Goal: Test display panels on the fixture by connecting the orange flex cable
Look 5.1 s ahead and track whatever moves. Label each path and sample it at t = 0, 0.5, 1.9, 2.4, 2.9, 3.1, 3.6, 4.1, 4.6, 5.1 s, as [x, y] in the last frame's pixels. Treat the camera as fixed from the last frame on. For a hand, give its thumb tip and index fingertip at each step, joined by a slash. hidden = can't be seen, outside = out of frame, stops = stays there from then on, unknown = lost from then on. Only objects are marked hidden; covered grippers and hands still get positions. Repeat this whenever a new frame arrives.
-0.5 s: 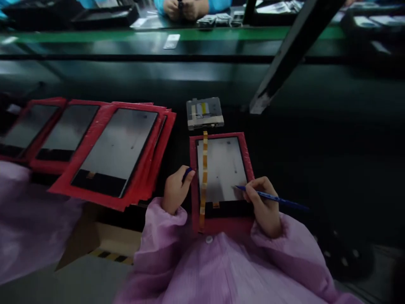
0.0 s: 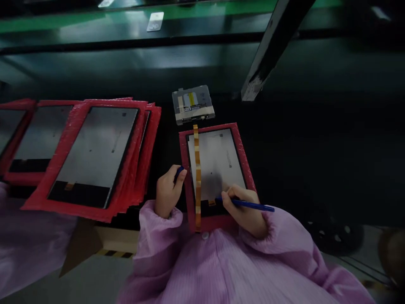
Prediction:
blue marker pen: [247, 204] [246, 204] hidden hidden hidden [262, 136] [248, 133] stops
blue pen cap: [179, 172] [179, 171] [221, 209] [238, 173] [253, 140] [259, 128] [244, 123] stops
left hand: [185, 170]/[184, 172] [185, 170]/[184, 172] [225, 217]/[227, 201] unknown

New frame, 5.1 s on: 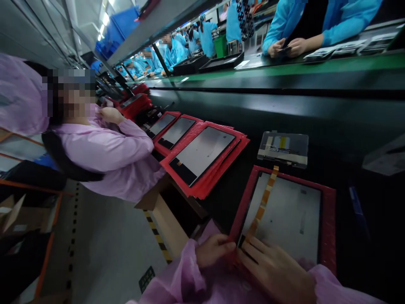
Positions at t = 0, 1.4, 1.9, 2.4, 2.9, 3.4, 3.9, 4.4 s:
orange flex cable: [261, 211] [267, 222] [266, 221] [284, 204] [305, 202] [300, 207] [294, 204] [289, 203]
left hand: [237, 244]/[238, 257] [248, 258]/[259, 253] [253, 253]/[260, 253] [245, 236]/[248, 234] [248, 252]/[254, 240] [247, 253]/[256, 251] [250, 253]/[249, 247] [249, 254]/[250, 249]

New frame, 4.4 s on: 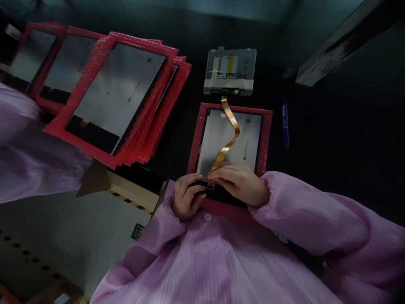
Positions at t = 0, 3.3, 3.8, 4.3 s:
orange flex cable: [236, 135] hidden [223, 138] [235, 132]
left hand: [204, 193]/[205, 189] [219, 182]/[214, 181] [206, 186]/[210, 184] [205, 197]/[209, 186]

